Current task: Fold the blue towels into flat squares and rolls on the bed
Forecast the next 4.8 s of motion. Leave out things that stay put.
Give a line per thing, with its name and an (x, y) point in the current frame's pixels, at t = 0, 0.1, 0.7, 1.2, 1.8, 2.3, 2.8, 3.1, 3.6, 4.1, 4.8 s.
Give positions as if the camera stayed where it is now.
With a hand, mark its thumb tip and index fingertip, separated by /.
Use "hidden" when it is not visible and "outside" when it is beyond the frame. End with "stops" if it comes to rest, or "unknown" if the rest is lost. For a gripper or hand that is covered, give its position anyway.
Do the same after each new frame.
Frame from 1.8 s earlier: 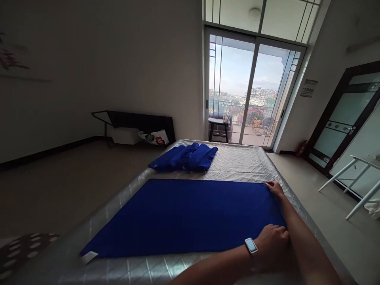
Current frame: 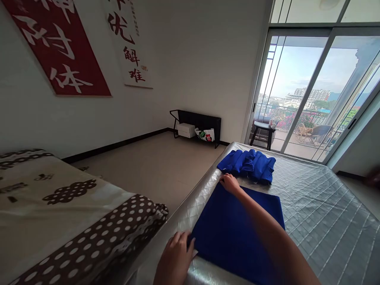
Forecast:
blue towel with white tag: (236, 231) (237, 232) (267, 254) outside outside (324, 280) (301, 266) (306, 275) outside hidden (357, 265)
left hand: (192, 237)/(194, 235) (191, 237)/(194, 237) (201, 232)/(203, 221) (287, 222)/(266, 201) outside (245, 237)/(245, 234) (228, 253)/(233, 244) (229, 250)/(232, 245) (240, 256)/(235, 243) (258, 233)/(246, 211) (251, 208)/(249, 205)
right hand: (219, 181)/(217, 181) (220, 181)/(217, 180) (263, 173)/(259, 172) outside outside (263, 194)/(260, 190) outside outside outside outside outside/(375, 257)

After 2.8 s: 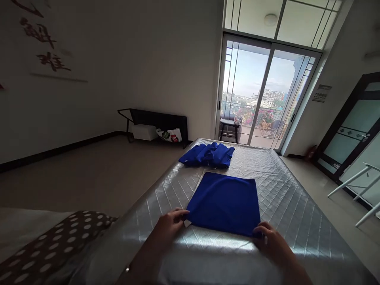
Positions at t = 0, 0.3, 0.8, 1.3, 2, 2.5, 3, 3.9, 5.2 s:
blue towel with white tag: (226, 201) (226, 203) (229, 205) (245, 230) (237, 181) (233, 200) (230, 205) stops
left hand: (184, 219)/(191, 214) (185, 217)/(190, 215) (188, 212)/(189, 208) (186, 181)/(186, 176) (197, 178)/(198, 179) (196, 213)/(196, 214) (190, 218)/(194, 218) (230, 212)/(231, 207) (216, 206)/(215, 197)
right hand: (256, 237)/(251, 233) (258, 234)/(251, 233) (267, 226)/(264, 222) (303, 201)/(296, 194) (274, 190)/(271, 188) (268, 226)/(260, 225) (268, 233)/(260, 235) (250, 215)/(252, 203) (248, 194)/(251, 186)

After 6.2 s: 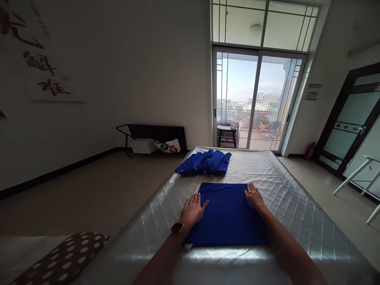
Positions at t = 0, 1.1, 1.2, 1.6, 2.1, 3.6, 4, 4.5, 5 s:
left hand: (207, 199)/(200, 192) (213, 186)/(205, 182) (213, 187)/(205, 182) (213, 187)/(207, 182) (213, 187)/(208, 182) (237, 192)/(235, 184) (214, 189)/(208, 182) stops

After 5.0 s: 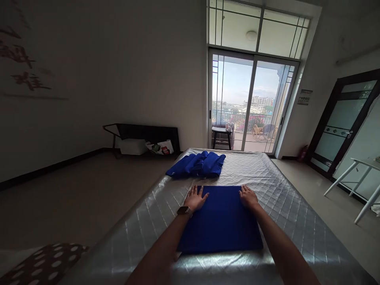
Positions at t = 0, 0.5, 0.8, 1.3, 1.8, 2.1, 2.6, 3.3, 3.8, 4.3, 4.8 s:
left hand: (207, 193)/(201, 186) (208, 188)/(208, 187) (205, 186)/(205, 187) (201, 186)/(203, 185) (196, 186)/(197, 186) (195, 185)/(198, 184) (194, 184)/(196, 183) (194, 185)/(197, 184) (204, 189)/(205, 185) (224, 192)/(224, 185) (213, 193)/(211, 186)
right hand: (239, 190)/(240, 185) (245, 187)/(244, 186) (245, 185)/(242, 183) (246, 185)/(241, 184) (246, 185)/(242, 183) (246, 184)/(243, 183) (246, 185)/(243, 184) (246, 186)/(242, 184) (236, 190)/(238, 184) stops

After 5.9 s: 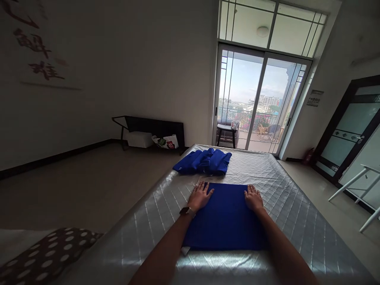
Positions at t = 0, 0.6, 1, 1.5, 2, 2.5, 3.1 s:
left hand: (212, 189)/(208, 182) (247, 198)/(245, 189) (210, 192)/(202, 186) (208, 191)/(201, 185) (227, 199)/(223, 189) (218, 205)/(212, 195) (206, 205)/(198, 195)
right hand: (245, 190)/(247, 184) (245, 192)/(247, 184) (245, 190)/(248, 184) (247, 200)/(249, 192) (247, 202)/(249, 193) (247, 201)/(248, 193) (246, 213)/(249, 202)

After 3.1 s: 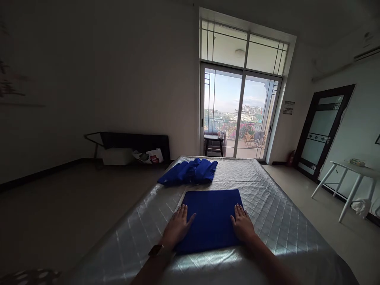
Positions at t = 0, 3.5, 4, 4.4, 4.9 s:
left hand: (193, 214)/(185, 206) (188, 218)/(182, 210) (189, 218)/(182, 210) (189, 217)/(183, 210) (189, 222)/(186, 212)

